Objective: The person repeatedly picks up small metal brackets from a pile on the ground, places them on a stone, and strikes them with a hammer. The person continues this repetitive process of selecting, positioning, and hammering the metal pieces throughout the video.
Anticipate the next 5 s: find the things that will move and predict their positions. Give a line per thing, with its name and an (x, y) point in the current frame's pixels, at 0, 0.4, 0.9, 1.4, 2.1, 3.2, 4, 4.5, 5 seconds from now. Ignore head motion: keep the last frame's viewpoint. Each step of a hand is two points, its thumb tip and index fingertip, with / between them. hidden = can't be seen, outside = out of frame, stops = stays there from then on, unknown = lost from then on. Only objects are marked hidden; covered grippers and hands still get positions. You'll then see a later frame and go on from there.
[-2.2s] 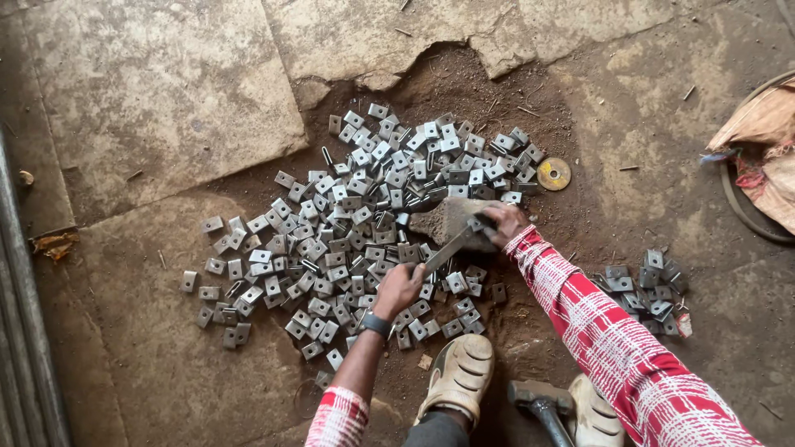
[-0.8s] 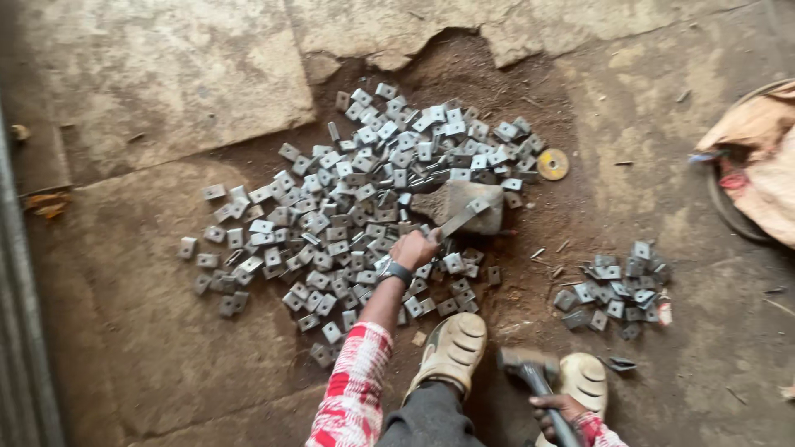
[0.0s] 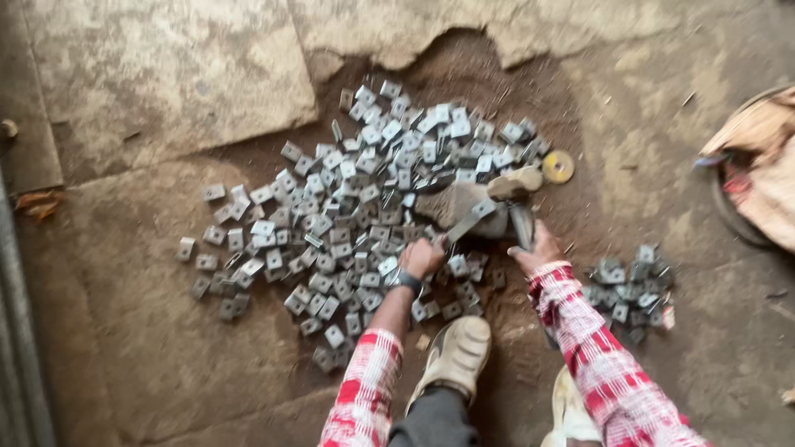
sledge hammer with metal handle: (519, 205) (696, 187) (582, 158) (531, 195) (553, 252) (567, 265) (556, 372) stops
flat metal bar: (465, 225) (466, 226) (465, 229) (465, 229) (464, 225) (476, 224) (457, 209) (455, 232) (464, 217)
small folded metal bracket: (484, 207) (486, 211) (487, 214) (488, 214) (488, 205) (503, 206) hidden hidden hidden
small folded metal bracket: hidden hidden hidden hidden hidden hidden (600, 289) (581, 246) (493, 195)
left hand: (444, 235)/(429, 249) (445, 234)/(430, 249) (445, 236)/(429, 250) (444, 236)/(431, 251) (446, 242)/(439, 249) (448, 254)/(447, 239) (440, 250)/(446, 241) (431, 269)/(435, 268) (439, 234)/(435, 255)
right hand: (511, 249)/(541, 217) (544, 217)/(593, 186) (554, 217)/(599, 181) (524, 240)/(546, 224) (533, 293)/(559, 274) (546, 308)/(570, 289) (596, 290)/(619, 281) (559, 247)/(580, 246) (502, 196)/(498, 181)

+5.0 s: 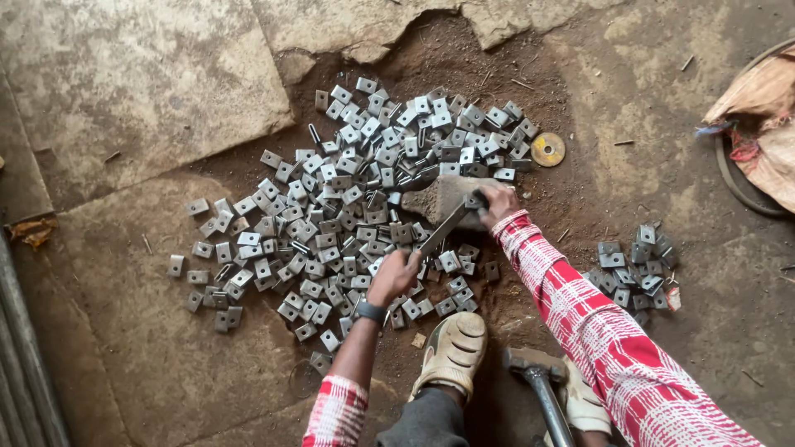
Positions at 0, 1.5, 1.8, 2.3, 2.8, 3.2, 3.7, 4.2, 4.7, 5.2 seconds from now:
sledge hammer with metal handle: (538, 379) (539, 337) (735, 254) (492, 192) (483, 205) (581, 182) (534, 187) (520, 263) (530, 403) (536, 411)
flat metal bar: (443, 230) (448, 225) (450, 226) (452, 229) (447, 224) (452, 229) (453, 230) (453, 232) (463, 198) (428, 230)
small folded metal bracket: (475, 201) (469, 207) (472, 209) (473, 211) (465, 206) (473, 209) (473, 210) (473, 212) (485, 170) hidden
left hand: (418, 250)/(416, 270) (426, 236)/(412, 252) (427, 238)/(415, 252) (431, 241)/(418, 256) (431, 239)/(419, 254) (431, 241)/(420, 257) (432, 243)/(423, 259) (435, 243)/(426, 259) (439, 241)/(437, 234) (411, 279)/(422, 269)
right hand: (483, 203)/(479, 187) (520, 364)/(531, 363) (544, 262)/(568, 243) (503, 236)/(524, 201) (496, 243)/(515, 216) (524, 214)/(555, 196) (518, 225)/(544, 211) (516, 304)/(537, 280) (526, 426)/(541, 397) (573, 309)/(587, 286)

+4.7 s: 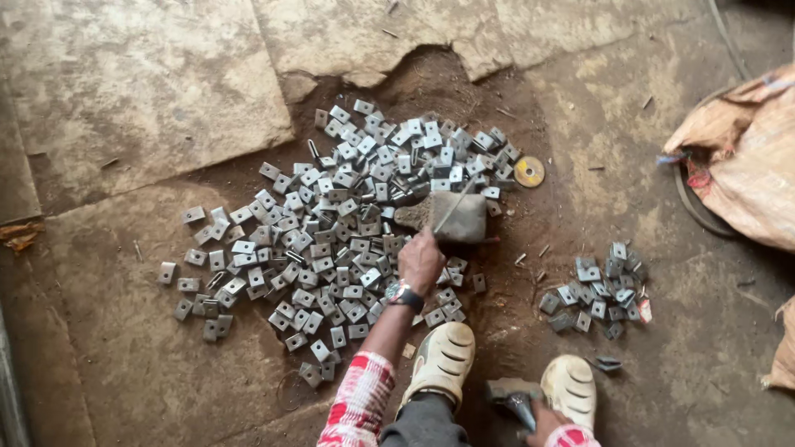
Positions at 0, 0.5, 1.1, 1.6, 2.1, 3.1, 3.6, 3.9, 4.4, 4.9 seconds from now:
sledge hammer with metal handle: (519, 401) (525, 407) (525, 407) (525, 407) (525, 407) (518, 405) (570, 262) (670, 202) (567, 146) (490, 193)
flat metal bar: (452, 207) (420, 237) (420, 251) (422, 263) (436, 237) (442, 231) (439, 236) (444, 233) stops
small folded metal bracket: hidden (561, 301) (568, 279) (464, 218) (462, 211) (462, 214) (459, 219) (464, 216) stops
left hand: (430, 247)/(427, 241) (404, 283)/(414, 274) (400, 299)/(410, 291) (396, 297)/(398, 285) (409, 258)/(414, 259) (422, 239)/(408, 255) (422, 243)/(407, 258) stops
right hand: (516, 429)/(528, 401) (556, 313)/(567, 292) (551, 288)/(555, 269) (474, 222)/(464, 206) (471, 211)/(461, 201) (519, 390)/(523, 384) (532, 319)/(541, 311) (525, 229)/(541, 212) (535, 203)/(557, 179) (498, 240)/(517, 210)

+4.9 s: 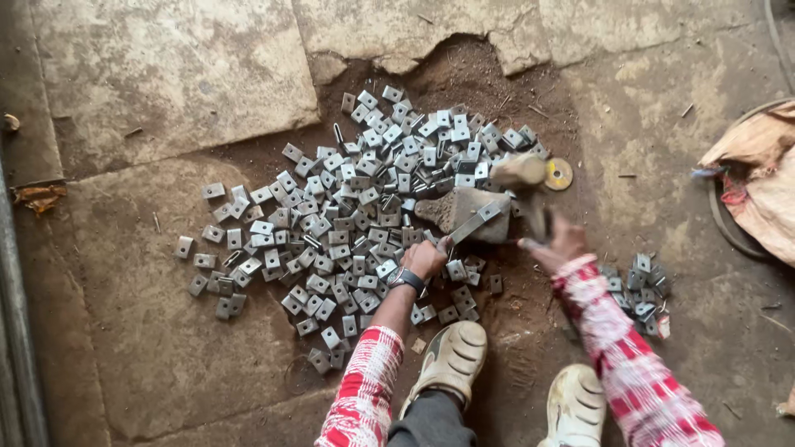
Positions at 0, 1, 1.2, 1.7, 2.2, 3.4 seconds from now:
sledge hammer with metal handle: (527, 190) (506, 220) (523, 221) (518, 218) (530, 226) (547, 194)
right hand: (523, 238)/(545, 210) (514, 245)/(529, 232) (512, 263)/(534, 238) (518, 257)/(529, 227) (521, 266)/(528, 244) (531, 243)/(556, 225)

